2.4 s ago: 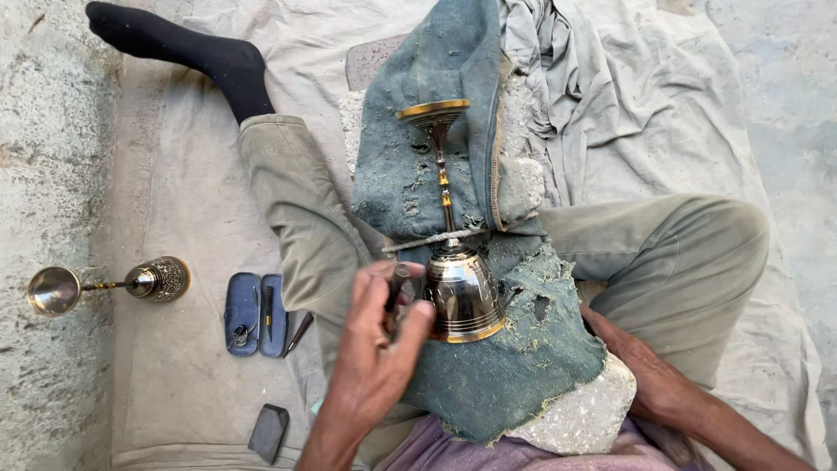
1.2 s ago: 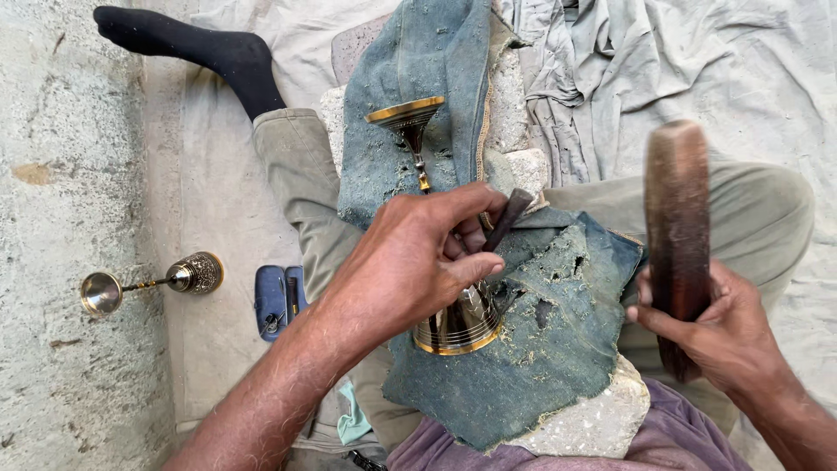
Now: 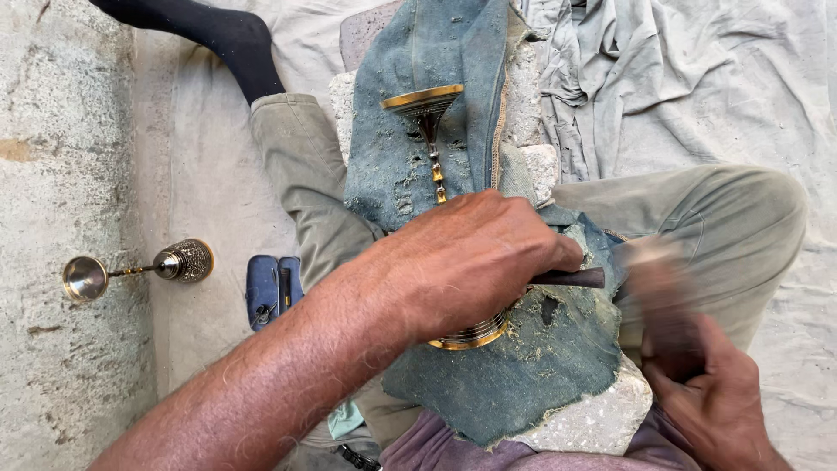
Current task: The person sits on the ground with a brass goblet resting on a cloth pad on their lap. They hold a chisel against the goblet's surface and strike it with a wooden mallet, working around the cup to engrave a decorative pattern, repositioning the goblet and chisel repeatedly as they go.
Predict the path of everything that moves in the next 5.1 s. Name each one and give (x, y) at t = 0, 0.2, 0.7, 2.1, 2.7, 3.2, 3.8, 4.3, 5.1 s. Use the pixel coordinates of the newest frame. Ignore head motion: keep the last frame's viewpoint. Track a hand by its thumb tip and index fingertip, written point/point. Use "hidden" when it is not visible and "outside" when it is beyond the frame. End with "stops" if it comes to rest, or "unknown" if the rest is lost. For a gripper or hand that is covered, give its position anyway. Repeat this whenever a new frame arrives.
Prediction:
dark steel chisel: (560, 277) (552, 267) (492, 223) (494, 222) (546, 257) (554, 280) (507, 242) (440, 256) (473, 225)
wooden mallet stick: (664, 311) (724, 283) (593, 177) (780, 151) (656, 274) (751, 306) (731, 194) (542, 191) (739, 125)
left hand: (554, 278)/(563, 280) (517, 290)/(556, 258) (491, 262)/(487, 202) (494, 262)/(482, 198) (515, 291)/(548, 243) (518, 306)/(559, 269) (506, 277)/(509, 219) (466, 279)/(430, 240) (486, 264)/(464, 205)
right hand: (644, 360)/(655, 329) (654, 341)/(666, 308) (679, 227)/(656, 189) (658, 221)/(669, 142) (637, 340)/(652, 305) (668, 338)/(679, 318) (661, 267)/(667, 219) (625, 208)/(548, 120) (635, 240)/(640, 140)

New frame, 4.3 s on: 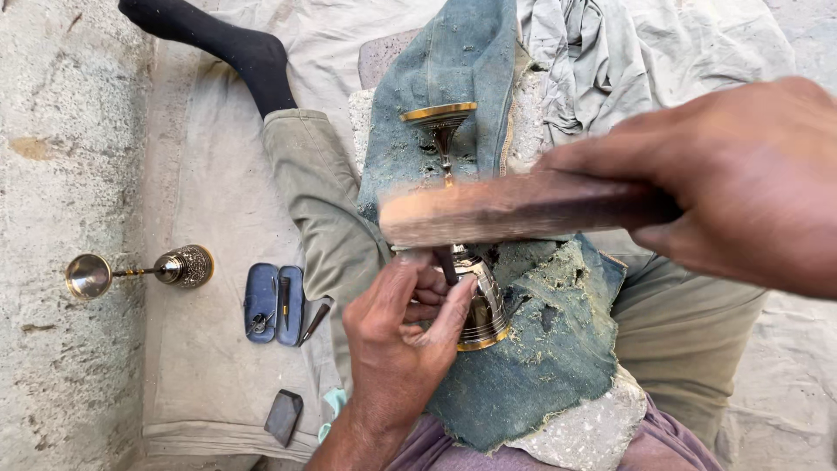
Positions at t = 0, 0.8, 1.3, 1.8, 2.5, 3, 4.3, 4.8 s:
dark steel chisel: (446, 264) (478, 236) (481, 244) (541, 275) (556, 316) (489, 253) (464, 260) (503, 265)
wooden mallet stick: (543, 207) (718, 152) (730, 163) (683, 248) (662, 329) (730, 213) (776, 170) (625, 238)
left hand: (469, 286)/(437, 249) (489, 273)/(470, 217) (491, 277)/(476, 223) (516, 311)/(539, 263) (522, 331)/(557, 303) (497, 294)/(485, 235) (489, 289)/(460, 249) (508, 297)/(499, 249)
right hand: (619, 225)/(549, 143) (628, 254)/(632, 164) (653, 212)/(665, 151) (658, 315)/(667, 276) (649, 363)/(665, 332) (683, 289)/(694, 253) (665, 183)/(689, 87) (685, 300)/(661, 260)

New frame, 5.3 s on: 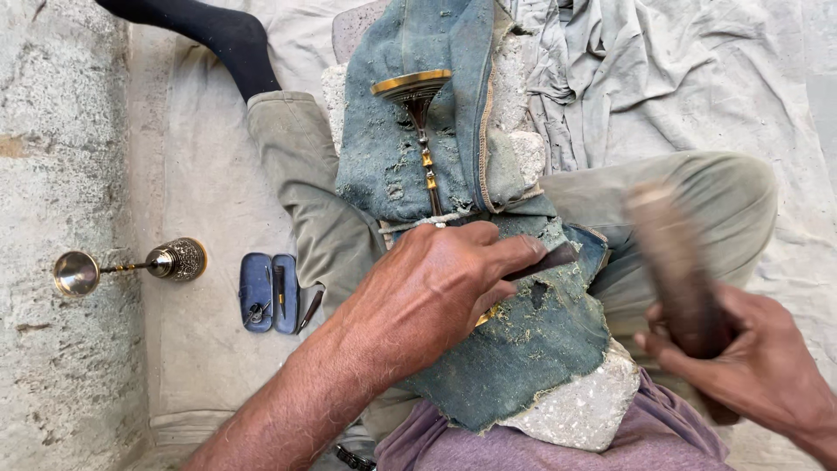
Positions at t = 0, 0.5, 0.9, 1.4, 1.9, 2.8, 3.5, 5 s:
dark steel chisel: (539, 264) (557, 299) (563, 309) (476, 241) (442, 262) (457, 270) (497, 251) (522, 282)
wooden mallet stick: (680, 288) (733, 310) (727, 333) (708, 185) (586, 175) (620, 225) (786, 178) (731, 251)
left hand: (513, 301)/(542, 253) (517, 313)/(561, 291) (506, 305)/(562, 294) (486, 279)/(472, 226) (468, 283)/(440, 253) (479, 279)/(455, 250) (500, 287)/(491, 239) (500, 313)/(528, 265)
right hand: (659, 348)/(668, 317) (657, 347)/(673, 327) (666, 344)/(683, 328) (681, 282)/(700, 216) (668, 220)/(639, 143) (687, 238)/(648, 163) (698, 284)/(714, 245) (671, 319)/(685, 273)

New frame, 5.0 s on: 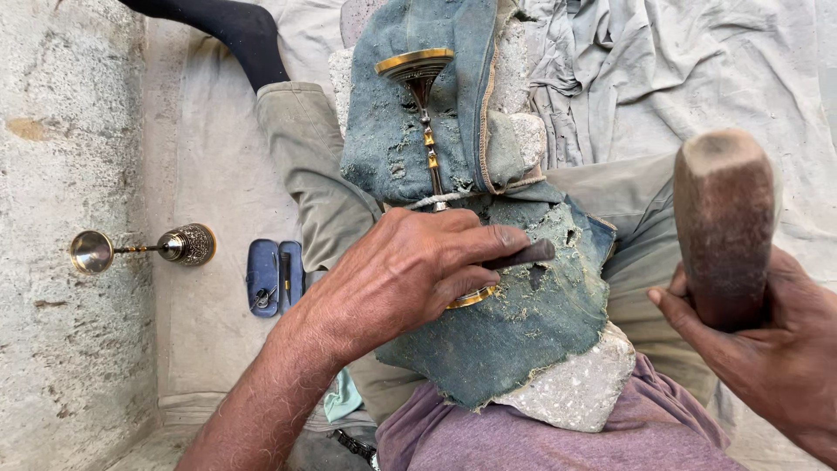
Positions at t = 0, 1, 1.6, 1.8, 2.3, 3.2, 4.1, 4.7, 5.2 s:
dark brass goblet with gold rims: (437, 194) (437, 194) (437, 194) (437, 194) (437, 194) (437, 194) (441, 189) (435, 148) (435, 148)
dark steel chisel: (515, 258) (453, 235) (400, 228) (352, 266) (364, 261) (375, 202) (422, 239) (418, 182) (526, 198)
wooden mallet stick: (725, 233) (596, 178) (679, 251) (665, 344) (714, 416) hidden hidden (643, 315) (704, 263)
left hand: (493, 288)/(522, 241) (472, 259)/(444, 218) (422, 252)/(407, 223) (370, 279)/(379, 270) (379, 273)/(395, 268) (415, 194)/(397, 177) (486, 269)/(429, 221) (440, 198)/(444, 185) (504, 243)/(527, 184)
right hand: (664, 302)/(680, 256) (687, 215)/(650, 148) (683, 319)/(701, 245) (678, 338)/(688, 283) (613, 328)/(607, 307) (547, 181)/(569, 122) (533, 292)/(530, 234) (626, 343)/(607, 269) (641, 321)/(654, 285)

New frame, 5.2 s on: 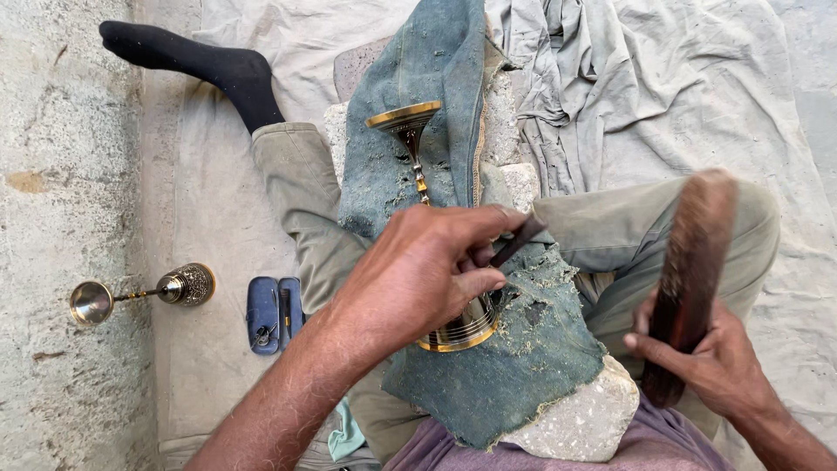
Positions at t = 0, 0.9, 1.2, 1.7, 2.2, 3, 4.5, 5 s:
dark steel chisel: (514, 243) (519, 244) (546, 261) (550, 293) (543, 295) (531, 261) (468, 220) (519, 248)
wooden mallet stick: (688, 288) (685, 245) (650, 297) (677, 319) (765, 350) (683, 266) (699, 138) (681, 241)
left hand: (495, 288)/(514, 229) (496, 283)/(515, 231) (492, 278)/(533, 256) (512, 296)/(553, 289) (511, 304)/(575, 296) (495, 297)/(533, 246) (476, 272)/(460, 202) (496, 289)/(513, 234)
right hand: (632, 346)/(642, 309) (631, 316)/(637, 289) (634, 345)/(653, 325) (641, 350)/(661, 336) (658, 340)/(689, 331) (638, 324)/(659, 263) (666, 233)/(669, 175) (671, 321)/(688, 287)

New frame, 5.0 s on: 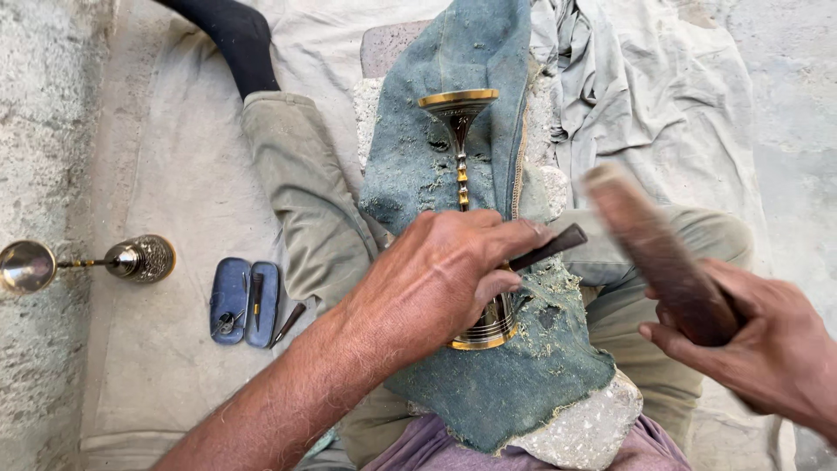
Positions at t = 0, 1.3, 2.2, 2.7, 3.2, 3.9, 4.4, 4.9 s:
dark brass goblet with gold rims: (464, 204) (464, 204) (464, 204) (464, 204) (465, 249) (464, 211) stops
dark steel chisel: (544, 250) (516, 221) (447, 229) (415, 259) (412, 272) (459, 226) (532, 250) (551, 286)
wooden mallet stick: (664, 262) (770, 222) (557, 99) (569, 154) (519, 243) (701, 130) (711, 209) (767, 289)
left hand: (517, 289)/(540, 236) (502, 267)/(515, 206) (476, 262)/(451, 215) (439, 281)/(420, 247) (451, 316)/(439, 266) (479, 267)/(453, 209) (518, 288)/(530, 230) (521, 315)/(555, 267)
right hand: (651, 335)/(667, 305) (678, 309)/(700, 245) (645, 134)/(578, 91) (640, 258)/(621, 200) (551, 323)/(503, 272) (648, 216)/(661, 147) (668, 305)/(695, 285) (661, 343)/(683, 334)

